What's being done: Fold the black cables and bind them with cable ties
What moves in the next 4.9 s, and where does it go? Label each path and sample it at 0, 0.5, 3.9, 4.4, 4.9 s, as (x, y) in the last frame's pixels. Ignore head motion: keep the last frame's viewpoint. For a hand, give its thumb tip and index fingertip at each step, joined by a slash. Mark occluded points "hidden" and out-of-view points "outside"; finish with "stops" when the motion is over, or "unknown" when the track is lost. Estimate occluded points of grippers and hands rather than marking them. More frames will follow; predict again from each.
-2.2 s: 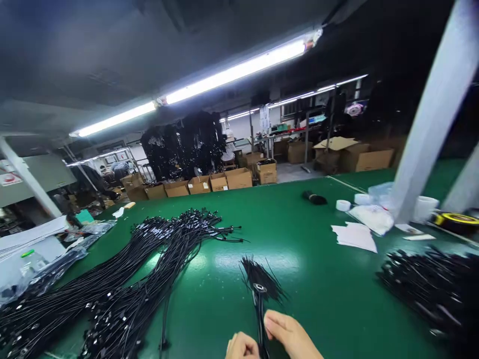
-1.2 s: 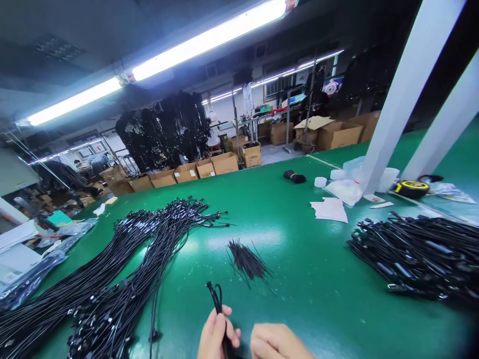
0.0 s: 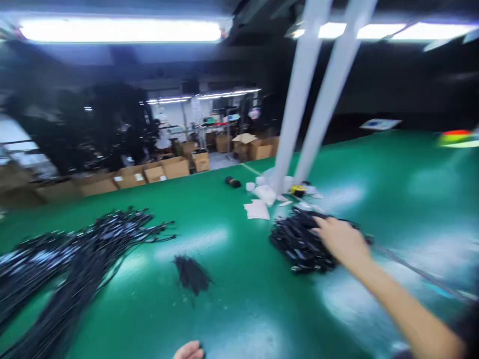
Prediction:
right hand: (315, 227)/(314, 220) (216, 268)/(215, 267) outside (174, 345)/(164, 354) (155, 353)/outside

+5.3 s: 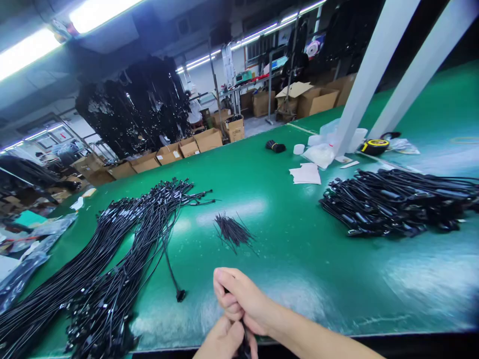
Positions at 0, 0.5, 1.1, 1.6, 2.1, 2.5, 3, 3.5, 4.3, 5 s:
black cable: (239, 324) (243, 305) (242, 304) (249, 309) (218, 277) (219, 281) (233, 281) (240, 287) (227, 278) (241, 286)
left hand: (239, 319)/(255, 323) (245, 319)/(253, 332) (248, 310)/(253, 324) (243, 301)/(263, 321) (221, 274)/(229, 281) (219, 274)/(229, 277) (229, 282)/(240, 298) (237, 286)/(250, 303) (223, 276)/(234, 278) (235, 286)/(246, 289)
right hand: (215, 270)/(223, 293) (222, 269)/(229, 287) (228, 262)/(227, 272) (234, 249)/(235, 268) (228, 281)/(221, 266) (228, 301)/(224, 299) (228, 270)/(229, 273) (224, 266)/(234, 278) (265, 237)/(260, 238) (239, 302)/(233, 297)

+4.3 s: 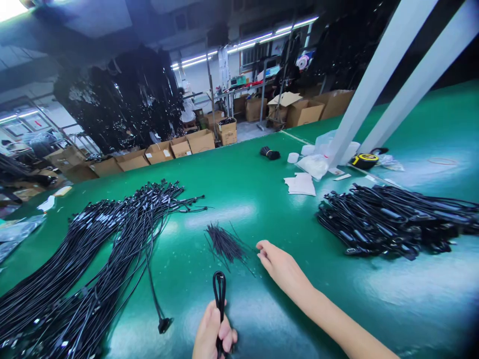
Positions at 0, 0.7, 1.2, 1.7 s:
black cable: (220, 307) (237, 319) (225, 307) (215, 296)
left hand: (216, 307)/(228, 305) (230, 322)/(241, 318) unknown
right hand: (263, 255)/(257, 255) (236, 345)/(227, 335) unknown

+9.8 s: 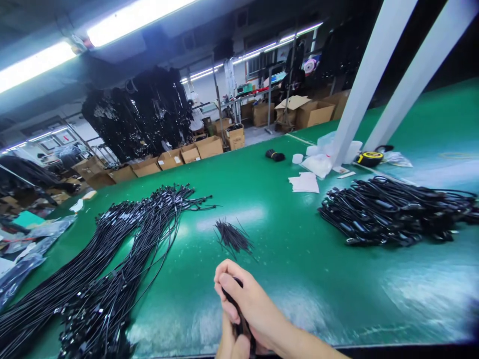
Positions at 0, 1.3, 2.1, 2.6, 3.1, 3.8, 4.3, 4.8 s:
black cable: (239, 317) (247, 311) (202, 282) (212, 292) (234, 292) (234, 308) (241, 313) (223, 280)
left hand: (244, 336)/(239, 307) (254, 320)/(256, 325) (202, 276)/(207, 283) (210, 286)/(221, 297) unknown
right hand: (216, 272)/(219, 284) (226, 252)/(228, 272) (223, 319)/(215, 293) (223, 295)/(224, 283) (228, 280)/(226, 272) (247, 297)/(230, 299) (249, 309)/(252, 312) (259, 256)/(256, 258)

